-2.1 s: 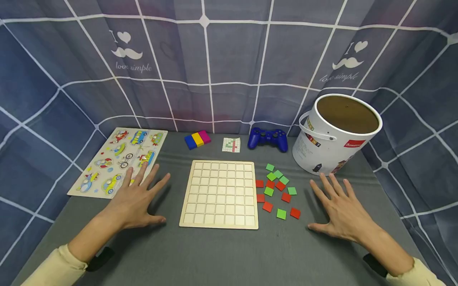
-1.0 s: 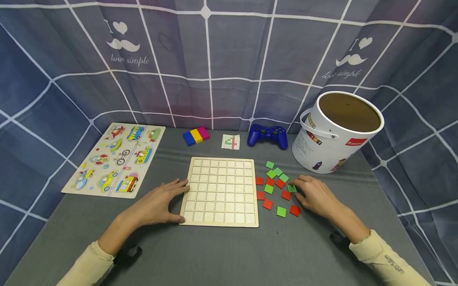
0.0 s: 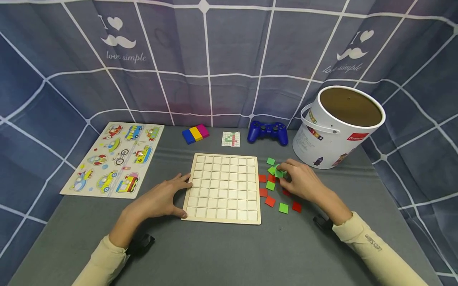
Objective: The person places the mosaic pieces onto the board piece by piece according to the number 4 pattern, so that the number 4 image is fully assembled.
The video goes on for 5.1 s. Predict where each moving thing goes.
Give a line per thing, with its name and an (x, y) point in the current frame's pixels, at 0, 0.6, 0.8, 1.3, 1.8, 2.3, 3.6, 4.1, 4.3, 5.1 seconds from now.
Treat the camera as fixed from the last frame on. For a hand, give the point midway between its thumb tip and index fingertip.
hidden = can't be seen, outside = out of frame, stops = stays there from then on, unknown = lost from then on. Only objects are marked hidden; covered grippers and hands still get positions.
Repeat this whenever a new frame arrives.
green square mosaic tile: (279, 174) (258, 166) (252, 165) (238, 160) (234, 160) stops
green square mosaic tile: (279, 168) (279, 168) (279, 168) (279, 168) (279, 168) (279, 168) (279, 168) (279, 165) (276, 164) (242, 164)
right hand: (278, 177) (256, 169) (250, 166) (238, 162) (235, 163) (239, 160) (278, 171) (279, 168) (274, 166) (241, 166)

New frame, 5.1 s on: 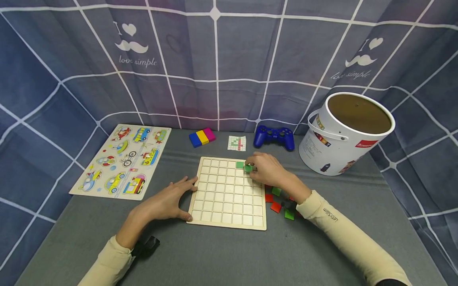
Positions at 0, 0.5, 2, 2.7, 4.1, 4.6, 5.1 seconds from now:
green square mosaic tile: (248, 168) (234, 170) stops
green square mosaic tile: (276, 191) (276, 191) (276, 191) (276, 191) (238, 181) (222, 178) (221, 179)
right hand: (247, 170) (235, 172) (273, 179) (275, 194) (236, 183) (222, 181) (221, 183)

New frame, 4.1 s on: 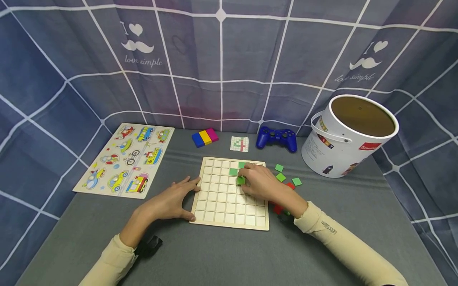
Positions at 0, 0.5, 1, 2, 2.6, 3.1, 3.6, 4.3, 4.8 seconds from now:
green square mosaic tile: (240, 181) (225, 178) stops
green square mosaic tile: (281, 177) (281, 177) (281, 177) hidden (281, 177) (273, 176) (250, 180) (222, 185) (214, 186)
right hand: (239, 183) (224, 181) (224, 183) (274, 174) (279, 177) (269, 179) (248, 182) (219, 187) (211, 189)

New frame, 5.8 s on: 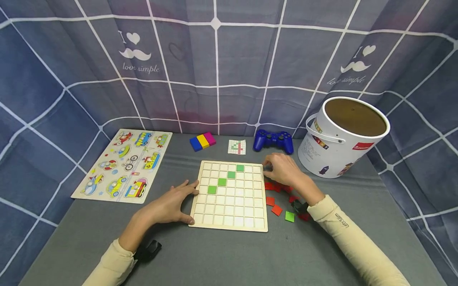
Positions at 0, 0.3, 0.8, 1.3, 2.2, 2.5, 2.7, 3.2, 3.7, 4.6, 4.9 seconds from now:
green square mosaic tile: (276, 169) (276, 169) (271, 167) (243, 180) (213, 198) stops
green square mosaic tile: (290, 216) (290, 216) (290, 216) (290, 216) (290, 216) (290, 216) (290, 216) (290, 216) (289, 215) (286, 213) (272, 208)
right hand: (263, 171) (273, 171) (267, 168) (241, 181) (210, 201) (209, 202) (207, 203) (225, 209) (261, 202) (284, 218) (269, 212)

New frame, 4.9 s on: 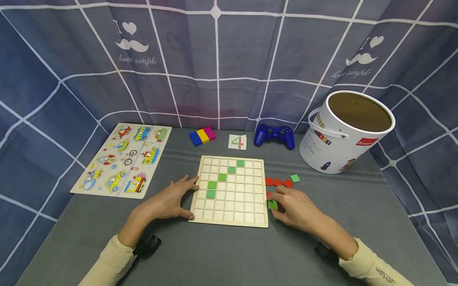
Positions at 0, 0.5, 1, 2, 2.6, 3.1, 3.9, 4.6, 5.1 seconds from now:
green square mosaic tile: (273, 205) (246, 201) (226, 196) (220, 195) stops
green square mosaic tile: (295, 178) (295, 178) (295, 178) (295, 178) (295, 178) (295, 178) (294, 177) (252, 190) (231, 195)
right hand: (270, 209) (243, 205) (224, 200) (226, 190) (275, 176) (291, 180) (292, 180) (250, 194) (231, 197)

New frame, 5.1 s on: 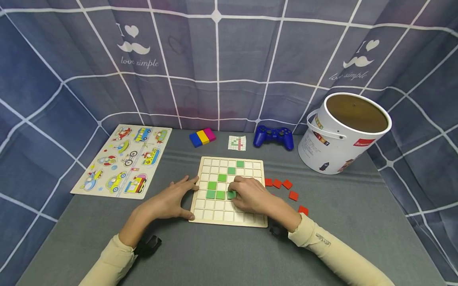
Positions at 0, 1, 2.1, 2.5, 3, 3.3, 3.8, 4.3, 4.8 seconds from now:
red square mosaic tile: (288, 184) hidden (280, 176) (265, 173) (247, 171) (241, 171) stops
right hand: (231, 197) (260, 185) (279, 179) (261, 176) (244, 173) (240, 173) (237, 172) (260, 175) (269, 184)

